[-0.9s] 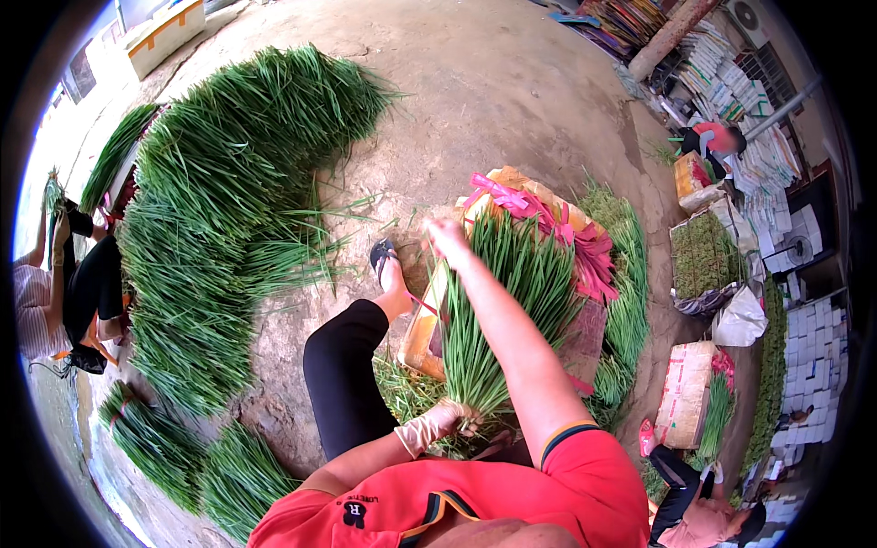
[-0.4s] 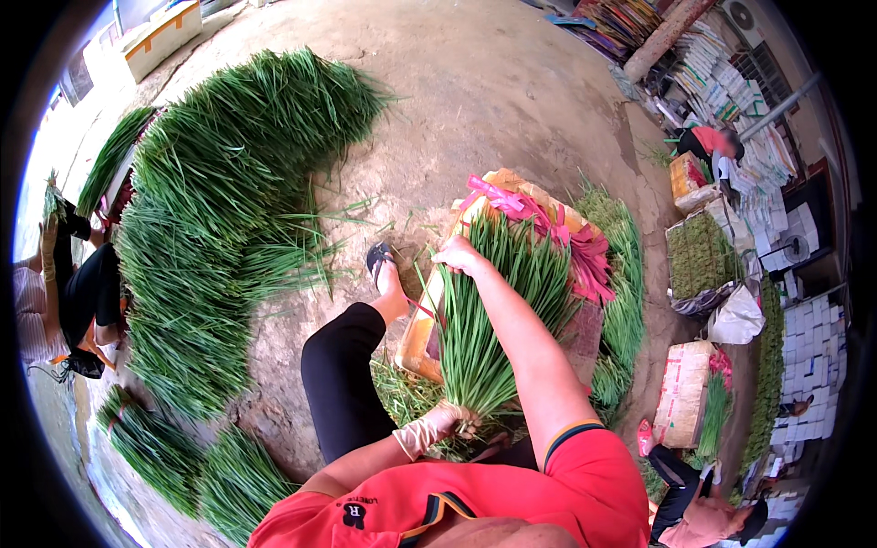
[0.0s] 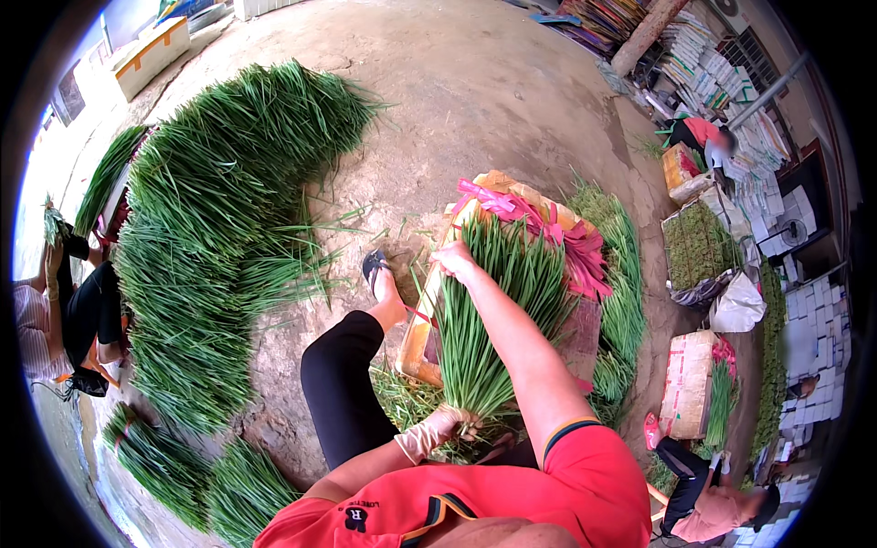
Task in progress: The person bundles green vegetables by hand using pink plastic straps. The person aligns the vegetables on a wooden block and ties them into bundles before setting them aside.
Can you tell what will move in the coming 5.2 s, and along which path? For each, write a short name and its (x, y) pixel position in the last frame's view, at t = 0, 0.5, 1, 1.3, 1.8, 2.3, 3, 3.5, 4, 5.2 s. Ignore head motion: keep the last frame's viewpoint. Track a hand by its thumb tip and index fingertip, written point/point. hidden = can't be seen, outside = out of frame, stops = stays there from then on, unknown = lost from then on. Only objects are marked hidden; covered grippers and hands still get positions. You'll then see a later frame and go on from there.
bunch of green chives: (489, 319) (488, 320) (479, 319) (472, 313) (480, 310) (523, 309) (552, 333) (617, 345) (660, 197) (627, 239)
left hand: (471, 415)/(476, 415) (464, 416)/(469, 417) (451, 409)/(456, 412) (442, 408)/(449, 408) (444, 406)/(450, 408) (516, 383)/(519, 387) (510, 408)/(506, 398) (554, 439)/(562, 376) (575, 327)/(583, 240) (569, 310)/(589, 241)
right hand: (428, 253)/(429, 260) (414, 272)/(421, 273) (521, 228)/(522, 228) (508, 259)/(513, 259) (550, 250)/(548, 253) (550, 391)/(547, 383) (534, 404)/(520, 391) (594, 376)/(582, 355) (591, 295)/(604, 267) (585, 284)/(592, 249)

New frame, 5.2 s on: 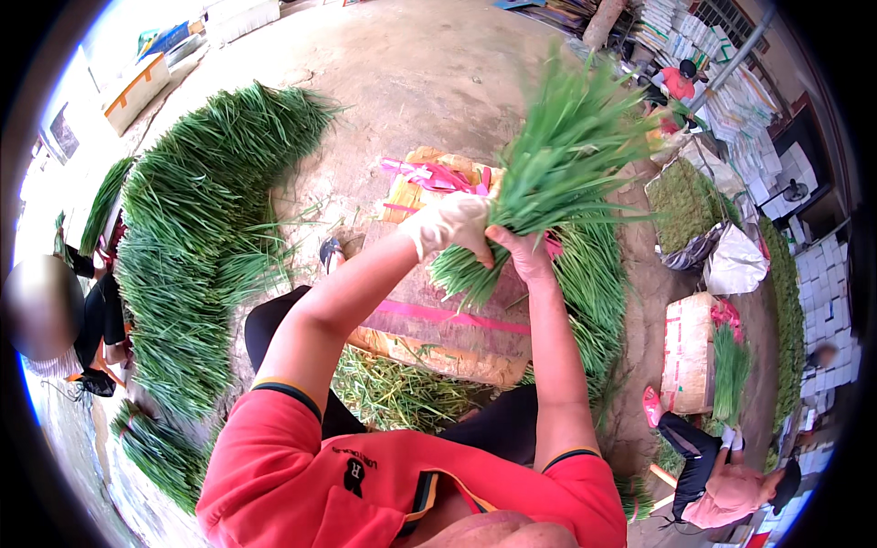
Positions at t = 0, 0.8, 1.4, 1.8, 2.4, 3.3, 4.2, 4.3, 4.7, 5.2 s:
bunch of green chives: (541, 181) (572, 300) (561, 315) (567, 324) (572, 322) (562, 339) (555, 336) (550, 336) (563, 342) (558, 344)
left hand: (489, 264)/(507, 192) (458, 363)/(464, 377) (445, 372)/(439, 363) (444, 334)/(442, 321) (455, 334)/(459, 331) (435, 336)/(450, 325) (429, 347)/(447, 339) (441, 355)/(465, 347) (400, 320)/(405, 323) (434, 375)/(431, 372)
right hand: (490, 230)/(503, 197) (640, 293)/(633, 265) (629, 310)/(619, 271) (626, 323)/(618, 278) (613, 319)/(599, 278) (620, 326)/(606, 289) (615, 323)/(601, 287) (612, 322)/(598, 285) (628, 328)/(615, 294) (624, 327)/(610, 291)

